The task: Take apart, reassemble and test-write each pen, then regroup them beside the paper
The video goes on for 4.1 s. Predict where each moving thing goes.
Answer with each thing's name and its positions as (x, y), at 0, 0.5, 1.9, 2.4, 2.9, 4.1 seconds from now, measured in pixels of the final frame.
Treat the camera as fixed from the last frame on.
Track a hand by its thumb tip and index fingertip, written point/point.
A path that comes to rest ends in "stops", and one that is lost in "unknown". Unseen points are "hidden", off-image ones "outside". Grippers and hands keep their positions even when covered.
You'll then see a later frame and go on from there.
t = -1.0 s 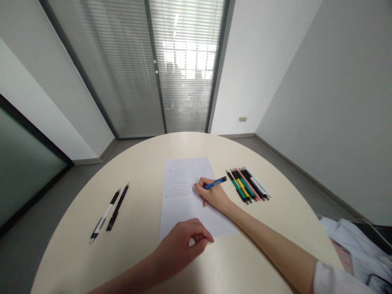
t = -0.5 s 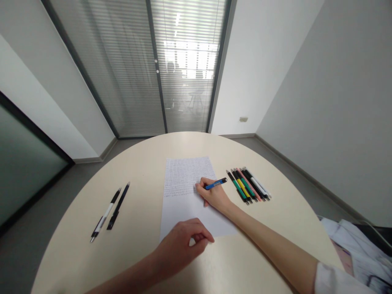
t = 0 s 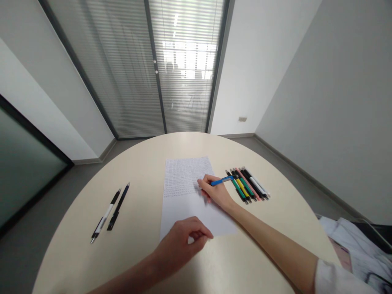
blue pen with black grip: (219, 181) (217, 206) (231, 195) (265, 176) (262, 182) (264, 181)
left hand: (204, 235)/(212, 237) (196, 212)/(191, 210) (184, 200)/(189, 196) (181, 201)/(189, 197) (182, 202)/(189, 199) unknown
right hand: (197, 181)/(205, 190) (213, 195)/(208, 204) (228, 186)/(223, 187) (262, 176)/(265, 176) (258, 175)/(260, 178) (215, 196)/(211, 194)

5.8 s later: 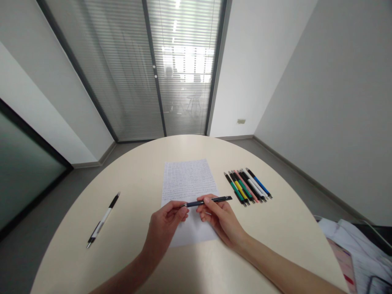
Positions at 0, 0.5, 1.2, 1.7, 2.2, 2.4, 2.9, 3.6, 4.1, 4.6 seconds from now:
left hand: (187, 208)/(186, 207) (184, 206)/(184, 213) (183, 204)/(184, 206) (185, 206)/(181, 198) (183, 202)/(181, 216) (187, 207)/(185, 201) (188, 207)/(186, 205) (187, 207)/(186, 206) (189, 209)/(188, 205) (187, 211)/(188, 209)
right hand: (205, 198)/(199, 200) (205, 198)/(198, 201) (204, 198)/(198, 199) (204, 198)/(199, 199) (200, 205)/(199, 204) (200, 203)/(198, 200) (203, 201)/(202, 200) (204, 204)/(209, 203) (204, 202)/(203, 201) (201, 206)/(201, 204)

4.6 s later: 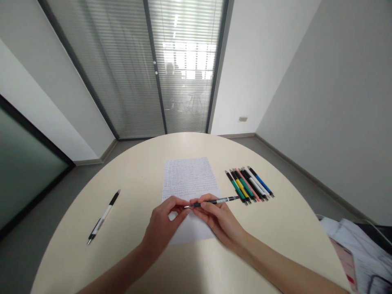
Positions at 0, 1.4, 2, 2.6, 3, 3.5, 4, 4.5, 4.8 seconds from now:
dark navy pen (barrel): (216, 201) (217, 203) (220, 198) (219, 198) (217, 203) (221, 195) (220, 197) (217, 204) (221, 199)
small silver pen tip cone: (186, 207) (187, 210) (182, 206) (176, 202) stops
small metal pen spring: hidden hidden hidden hidden (194, 217) (186, 204) stops
left hand: (188, 209)/(189, 207) (189, 205)/(184, 220) (173, 205)/(177, 204) (175, 204)/(179, 193) (189, 221)/(194, 222) (184, 210)/(184, 213) (185, 207)/(184, 208) (191, 218)/(193, 215) (182, 212)/(183, 213)
right hand: (202, 204)/(202, 202) (202, 206)/(202, 206) (206, 198)/(207, 199) (206, 199)/(207, 198) (205, 211)/(204, 206) (211, 196)/(211, 193) (210, 197)/(209, 194) (205, 212)/(204, 206) (211, 203)/(210, 197)

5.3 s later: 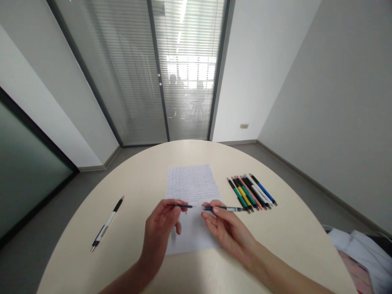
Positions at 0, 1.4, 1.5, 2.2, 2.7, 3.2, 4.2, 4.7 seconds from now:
dark navy pen (barrel): (224, 209) (209, 221) (209, 222) (215, 225) (215, 225) (215, 224) (213, 214) (210, 221)
thin pen ink refill: (181, 206) (193, 218) (192, 219) (192, 225) (192, 225) (192, 225) (191, 224) (189, 205)
left hand: (178, 206)/(180, 206) (194, 226)/(199, 225) (194, 230)/(200, 228) (190, 292)/outside (189, 287)/outside (193, 293)/outside (189, 227)/(188, 232) (188, 211)/(188, 209)
right hand: (213, 210)/(212, 204) (211, 225)/(199, 220) (208, 225)/(199, 221) outside outside (209, 211)/(211, 196) (209, 211)/(207, 211) (206, 218)/(204, 219)

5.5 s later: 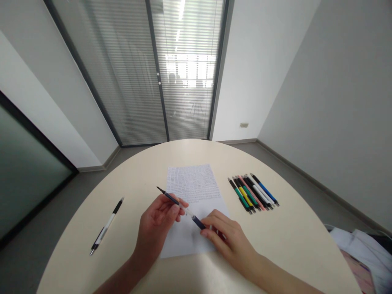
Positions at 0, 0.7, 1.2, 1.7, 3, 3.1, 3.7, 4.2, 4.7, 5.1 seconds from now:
dark navy pen (barrel): (209, 232) (211, 223) (212, 222) (209, 234) (208, 236) (208, 236) (208, 219) (209, 222) (208, 236) (210, 226)
small silver pen tip cone: hidden hidden hidden hidden hidden hidden (180, 206) (186, 206) (186, 209) (188, 213)
left hand: (178, 204)/(178, 203) (186, 216)/(187, 220) (186, 220)/(188, 224) (187, 205)/(185, 203) (191, 214)/(192, 215) (191, 215)/(193, 216) (181, 210)/(183, 204) (187, 208)/(186, 205) (189, 207)/(187, 208) (193, 215)/(190, 213)
right hand: (203, 230)/(199, 230) (210, 220)/(204, 222) (212, 219)/(205, 218) (203, 231)/(201, 233) (203, 236)/(200, 235) (203, 236)/(199, 235) (210, 216)/(202, 217) (209, 217)/(202, 218) (201, 233)/(198, 236) (205, 226)/(203, 229)

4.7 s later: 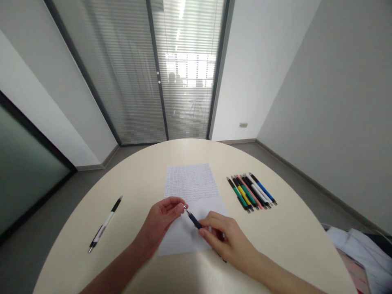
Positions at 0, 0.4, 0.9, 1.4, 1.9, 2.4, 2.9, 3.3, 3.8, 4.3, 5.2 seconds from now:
dark navy pen (barrel): (206, 234) (208, 224) (210, 224) (207, 222) (207, 211) (208, 210) (214, 207) (211, 204) (235, 194) (227, 198) (216, 192)
small silver pen tip cone: (185, 207) (187, 211) (190, 214) (188, 211) (183, 205) (183, 206) hidden hidden hidden hidden hidden
left hand: (188, 205)/(186, 207) (191, 213)/(188, 211) (195, 215)/(194, 212) (192, 212)/(191, 208) (186, 206)/(184, 201) (186, 207)/(183, 203) (192, 213)/(187, 213) (195, 220)/(191, 218) (202, 252)/(207, 259) stops
right hand: (199, 230)/(196, 234) (204, 224)/(201, 227) (205, 217)/(202, 222) (204, 229)/(204, 221) (209, 212)/(212, 219) (210, 211)/(212, 212) (216, 204)/(215, 205) (232, 187)/(215, 198) (258, 177)/(248, 193) (226, 177)/(224, 182) (198, 191)/(207, 199)

